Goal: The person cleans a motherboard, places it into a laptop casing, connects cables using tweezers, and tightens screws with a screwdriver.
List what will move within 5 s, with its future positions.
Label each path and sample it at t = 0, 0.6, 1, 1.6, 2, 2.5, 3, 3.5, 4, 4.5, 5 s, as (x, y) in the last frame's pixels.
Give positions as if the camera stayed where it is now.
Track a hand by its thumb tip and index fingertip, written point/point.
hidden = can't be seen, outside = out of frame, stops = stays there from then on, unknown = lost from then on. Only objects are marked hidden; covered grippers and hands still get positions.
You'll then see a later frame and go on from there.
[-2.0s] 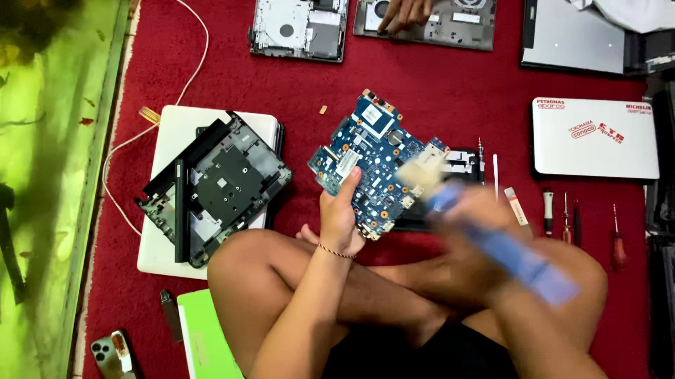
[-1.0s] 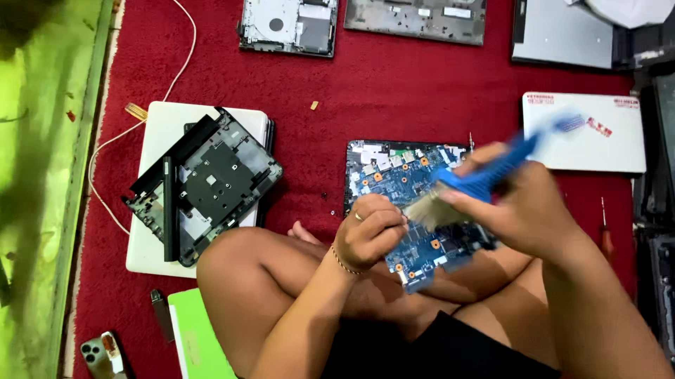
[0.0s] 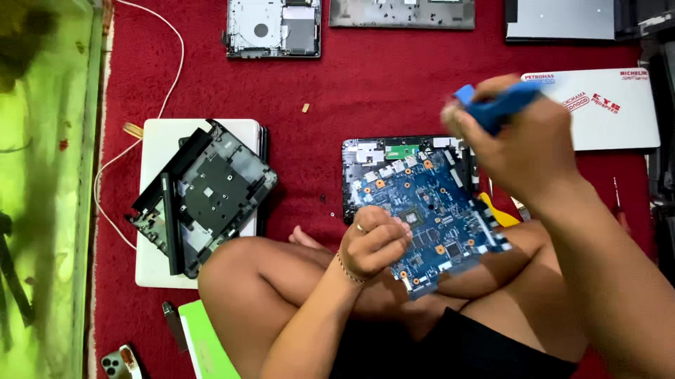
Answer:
blue laptop motherboard: (427, 219) (342, 158) (336, 152) (317, 150) (294, 128) (363, 155) (384, 171) (391, 171) stops
blue-handled paintbrush: (487, 111) (525, 147) (516, 146) stops
silver coin cell battery: (396, 195) (396, 195) (396, 195) (396, 195) (396, 195) (418, 186) (450, 173) (433, 175) (437, 170) stops
left hand: (409, 229)/(396, 240) (354, 174)/(335, 178) (350, 166)/(325, 150) (311, 162)/(298, 158) (282, 138)/(273, 137) (334, 138)/(345, 143) (371, 158)/(364, 155) (379, 173)/(368, 159) stops
right hand: (446, 124)/(464, 104) (514, 159)/(524, 136) (503, 158)/(514, 140) (427, 210)/(433, 181) (402, 211)/(403, 193) (411, 197)/(414, 192) (455, 173)/(461, 166) (434, 177)/(440, 173) (438, 171)/(445, 166) stops

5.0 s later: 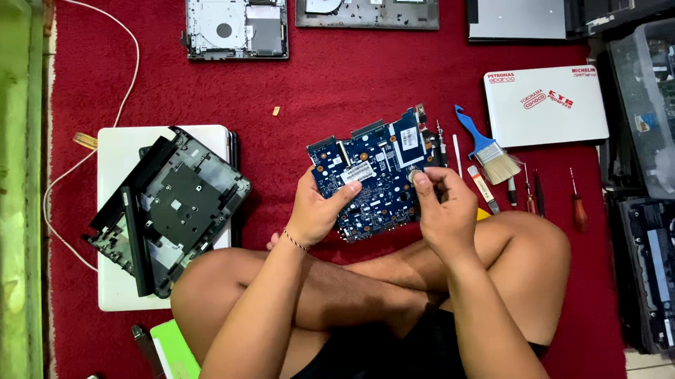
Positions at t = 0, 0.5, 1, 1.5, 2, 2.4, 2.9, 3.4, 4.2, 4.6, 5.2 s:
blue laptop motherboard: (371, 177) (370, 176) (351, 165) (334, 159) (343, 161) (349, 158) (340, 152) (343, 149) (358, 170) (353, 160) (345, 145)
blue-handled paintbrush: (485, 145) (485, 145) (485, 145) (485, 145) (479, 145) (492, 157) (463, 163) (398, 206) (459, 122) (466, 140) (365, 185)
left hand: (360, 184)/(348, 165) (356, 180)/(344, 161) (370, 207)/(372, 189) (339, 169)/(329, 156) (346, 166)/(328, 168) (342, 164)/(340, 156) (339, 159)/(339, 162) (333, 153)/(333, 156) (351, 167)/(352, 168) (344, 154)/(348, 161) (323, 156)/(334, 184)
right hand: (419, 175)/(421, 172) (423, 177)/(413, 177) (370, 203)/(365, 196) (464, 163)/(465, 153) (469, 158)/(482, 136) (477, 144)/(500, 141) (420, 180)/(437, 171) (392, 203)/(402, 193) (427, 111)/(438, 104) (434, 126)/(450, 119) (357, 167)/(359, 157)

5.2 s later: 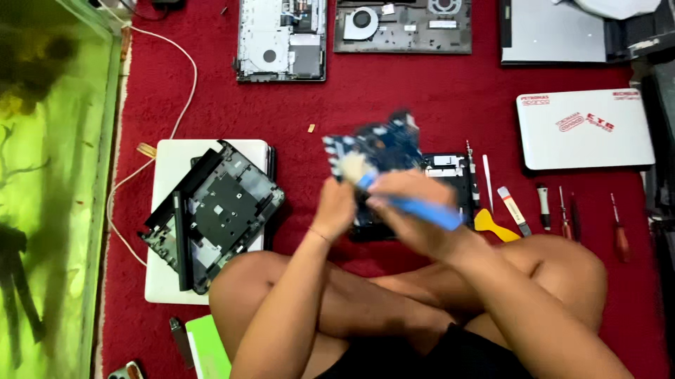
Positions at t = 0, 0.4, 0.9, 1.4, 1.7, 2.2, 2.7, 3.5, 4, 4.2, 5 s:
blue laptop motherboard: (378, 158) (366, 155) (371, 146) (379, 166) (372, 151) (365, 152) (379, 159) (415, 186) (412, 180) (411, 177) (420, 168)
blue-handled paintbrush: (395, 195) (450, 132) (417, 184) (535, 130) (399, 234) (491, 169) (522, 168) (527, 177) stops
left hand: (356, 167)/(365, 194) (342, 160)/(354, 186) (335, 158)/(347, 180) (345, 169)/(356, 192) (354, 169)/(364, 188) (343, 172)/(351, 181) (360, 165)/(360, 164) (358, 163)/(364, 150) (366, 173)/(363, 160) (365, 173)/(363, 163) (368, 176)/(357, 142)
right hand: (388, 178)/(391, 169) (416, 138)/(424, 131) (408, 166)/(420, 160) (500, 125)/(510, 122) (422, 190)/(435, 189) (460, 181)/(463, 172) (516, 190)/(537, 162) (454, 191)/(461, 184) (443, 189)/(451, 183) (445, 188)/(453, 182) (461, 172)/(469, 154)

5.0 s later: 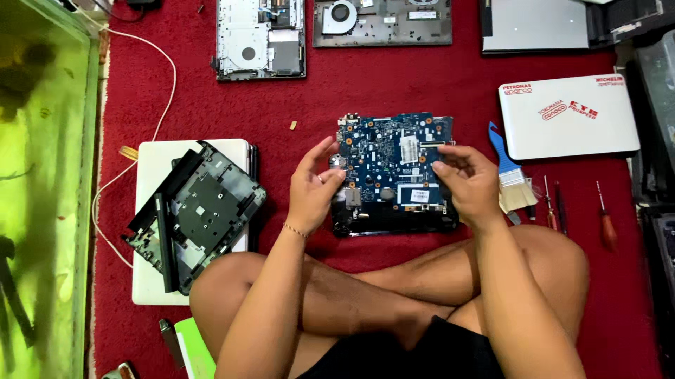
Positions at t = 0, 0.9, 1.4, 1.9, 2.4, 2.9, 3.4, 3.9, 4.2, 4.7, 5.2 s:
blue laptop motherboard: (393, 163) (383, 176) (373, 188) (371, 188) (365, 186) stops
left hand: (342, 174)/(329, 140) (338, 196)/(331, 178) (325, 208)/(329, 206) (326, 210)/(330, 212) (328, 205)/(321, 202) (334, 206)/(321, 203) (332, 205)/(322, 201) (334, 205)/(321, 196) (340, 210)/(333, 186) (348, 216)/(351, 185) (342, 205)/(345, 174)
right hand: (434, 166)/(442, 147) (427, 174)/(421, 180) (404, 184)/(407, 193) (389, 185)/(397, 189) (381, 186)/(396, 191) (378, 187)/(403, 196) (381, 189)/(402, 190) (381, 188)/(400, 175) (424, 182)/(433, 161) (480, 183)/(489, 171) (482, 178)/(486, 172)

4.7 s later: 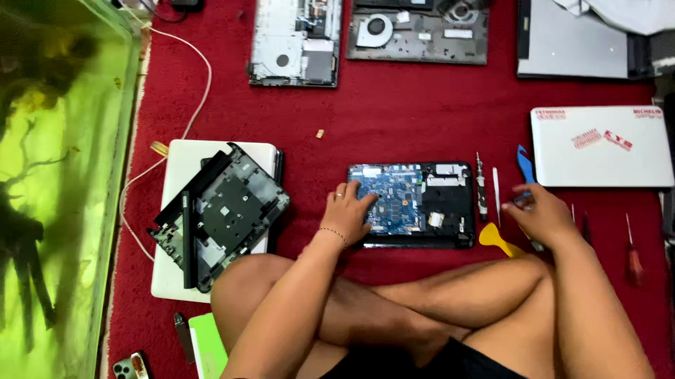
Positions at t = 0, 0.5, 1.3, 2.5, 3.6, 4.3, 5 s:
metal tweezers: (497, 195) (497, 195) (513, 194) (410, 235) (402, 233) (394, 239) (432, 211)
left hand: (368, 227)/(373, 197) (363, 216)/(369, 185) (351, 227)/(362, 213) (364, 220)/(359, 209) (370, 229)/(375, 202) (368, 223)/(374, 202) (375, 220)/(387, 201)
right hand: (505, 205)/(515, 194) (508, 201)/(512, 195) (511, 212)/(504, 205) (416, 240)/(411, 234) (405, 236)/(405, 233) (403, 247)/(399, 244) (430, 222)/(438, 206)

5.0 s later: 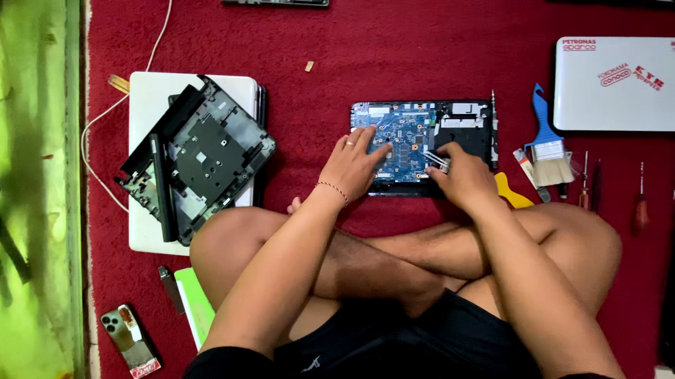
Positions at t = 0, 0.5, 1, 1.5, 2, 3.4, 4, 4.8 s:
metal tweezers: (435, 160) (427, 156) (439, 133) (437, 131) (424, 139) (494, 121) (515, 140) (515, 140)
left hand: (372, 170)/(386, 148) (370, 177)/(390, 154) (370, 176)/(387, 154) (376, 179)/(389, 153) (381, 179)/(394, 158) (372, 183)/(376, 166) (374, 183)/(376, 179) (369, 183)/(373, 176)
right hand: (432, 171)/(441, 154) (427, 168)/(435, 136) (429, 133)/(437, 139) (429, 140)/(440, 145) (425, 145)/(425, 118) (490, 136)/(491, 134) (421, 167)/(420, 162) (387, 188)/(384, 183)

